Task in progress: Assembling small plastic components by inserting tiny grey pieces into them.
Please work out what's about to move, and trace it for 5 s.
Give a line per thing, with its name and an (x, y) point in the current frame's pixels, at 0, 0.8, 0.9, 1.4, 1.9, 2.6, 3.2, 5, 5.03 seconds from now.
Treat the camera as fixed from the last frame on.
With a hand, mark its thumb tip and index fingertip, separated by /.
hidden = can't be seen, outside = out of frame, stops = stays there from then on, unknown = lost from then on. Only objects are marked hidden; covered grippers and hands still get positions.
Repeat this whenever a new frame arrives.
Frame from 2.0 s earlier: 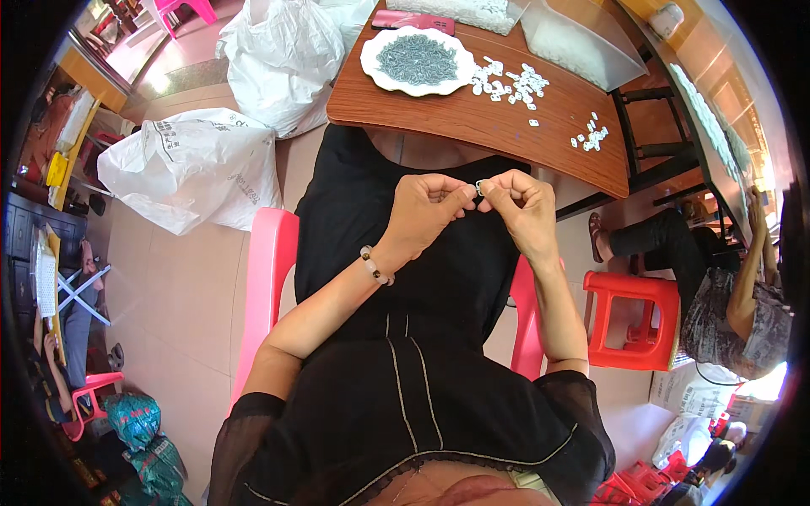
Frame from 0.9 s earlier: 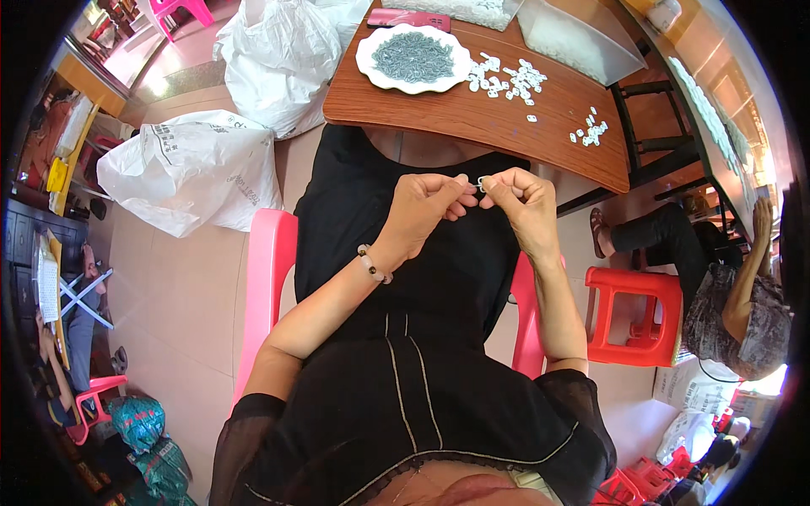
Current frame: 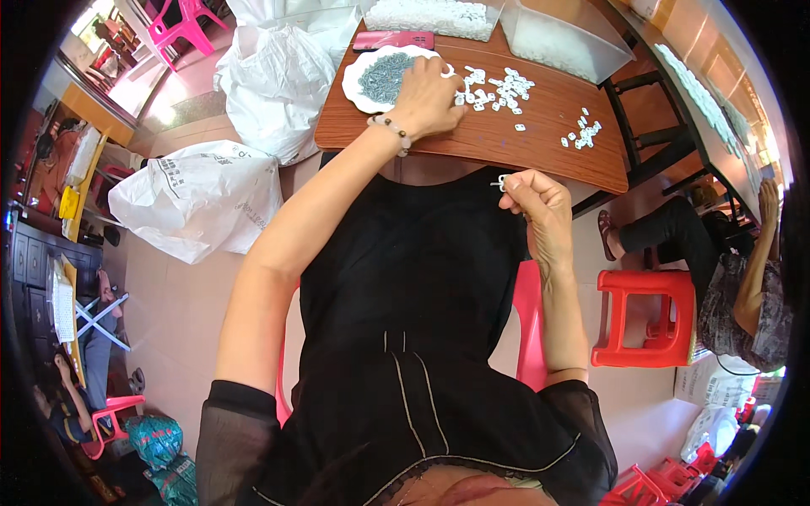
small white plastic housing: (504, 182) (499, 185) (499, 185) (512, 178) (506, 184) (496, 196) (493, 196) (497, 223) (496, 223)
small white plastic cap: hidden hidden hidden hidden (479, 186) (476, 193) (477, 194) (489, 217) (488, 217)
left hand: (457, 100)/(457, 86) (468, 113)/(460, 111) (467, 114)/(460, 112) (478, 124)/(474, 121) (467, 181)/(478, 182) (466, 189)/(476, 187) (465, 192)/(475, 188) (472, 214)/(484, 223) (472, 214)/(484, 222)
right hand: (513, 180)/(504, 186) (508, 182)/(501, 189) (507, 182)/(501, 189) (519, 176)/(511, 181) (517, 181)/(507, 185) (504, 193)/(500, 197) (501, 193)/(497, 196) (500, 234)/(478, 203) (500, 235)/(478, 203)

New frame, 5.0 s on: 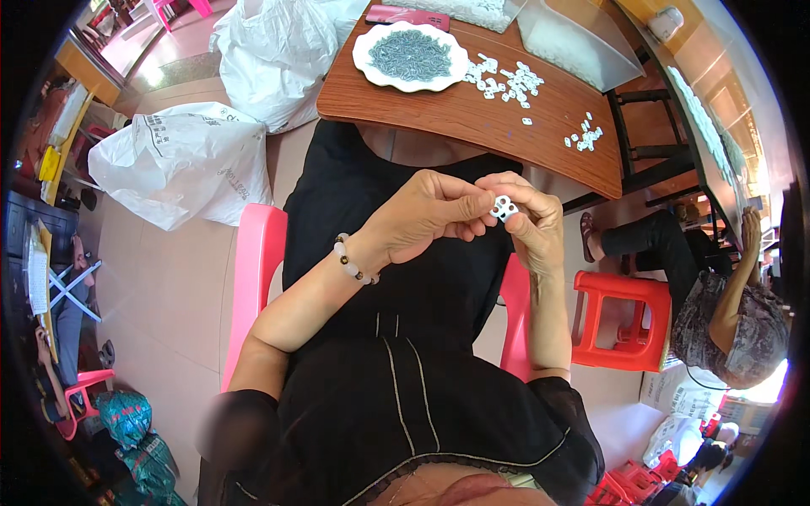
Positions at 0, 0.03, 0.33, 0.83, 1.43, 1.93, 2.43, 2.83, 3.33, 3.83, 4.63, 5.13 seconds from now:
small white plastic housing: (508, 211) (507, 211) (505, 214) (503, 218) (500, 224) (499, 213) (484, 191) (482, 190) (484, 195) (483, 193) (476, 176) hidden
small white plastic cap: (500, 205) (499, 205) (500, 208) (500, 212) (498, 221) (498, 212) (482, 189) (481, 187) (482, 192) (482, 191) (475, 174) hidden
left hand: (485, 199)/(493, 210) (484, 199)/(493, 209) (484, 203)/(491, 212) (493, 213)/(496, 218) (490, 222)/(495, 222) (489, 216)/(494, 218) (471, 178)/(480, 199) (473, 180)/(479, 199) (477, 188)/(479, 209) (469, 184)/(479, 204) (459, 173)/(473, 192) (458, 170)/(472, 184)
right hand: (512, 223)/(490, 189) (511, 223)/(489, 189) (505, 229)/(489, 194) (500, 239)/(487, 197) (495, 243)/(481, 202) (489, 230)/(478, 198) (500, 198)/(471, 168) (502, 192)/(471, 166) (489, 198)/(470, 178) (493, 199)/(470, 174) (476, 183)/(465, 163) (595, 1)/(590, 4)

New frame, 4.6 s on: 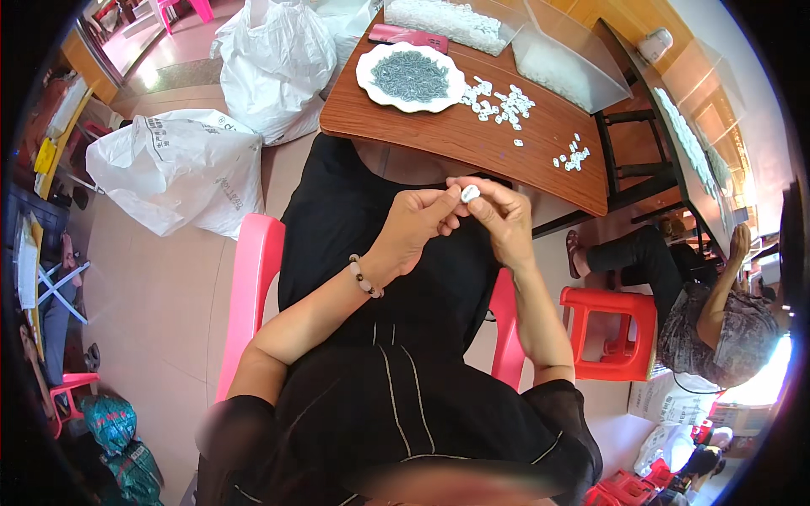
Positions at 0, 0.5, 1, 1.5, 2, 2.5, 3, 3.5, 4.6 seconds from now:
small white plastic housing: hidden hidden (484, 117) (483, 119) (479, 105) (456, 168) (458, 169) (459, 171) (471, 163)
left hand: (455, 191)/(467, 209) (453, 188)/(466, 201) (454, 195)/(463, 210) (454, 195)/(461, 209) (447, 190)/(455, 202) (445, 157)/(452, 172) (460, 181)/(465, 186) (450, 173)/(456, 182) (402, 82)/(398, 82)
right hand: (471, 200)/(461, 181) (587, 25)/(582, 28) (514, 96)/(513, 95) (487, 118)/(487, 112) (484, 113)/(487, 113) (459, 167)/(458, 163) (469, 174)/(464, 171) (464, 173)/(458, 171) (472, 164)/(467, 169)

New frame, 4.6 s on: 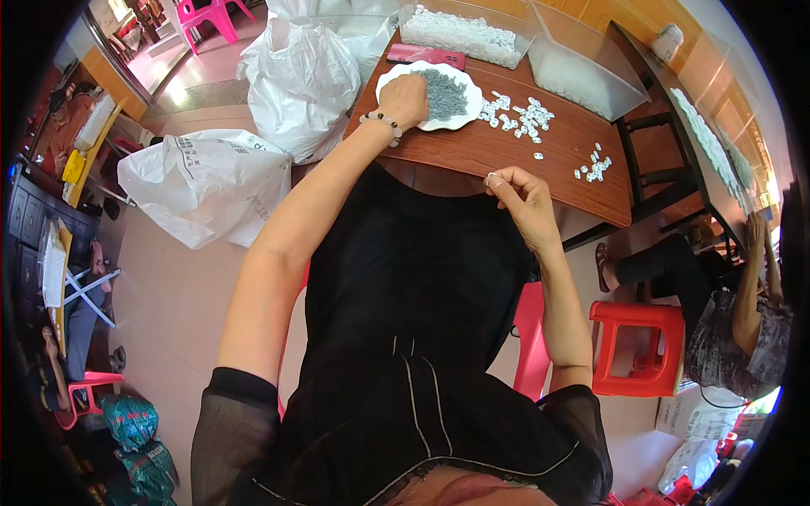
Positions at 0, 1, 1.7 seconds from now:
small white plastic housing: (491, 178) (467, 102) (479, 128)
left hand: (422, 100)/(418, 101) (448, 93)/(444, 90) (471, 135)/(470, 130)
right hand: (491, 179)/(487, 184) (473, 97)/(465, 100) (482, 134)/(474, 137)

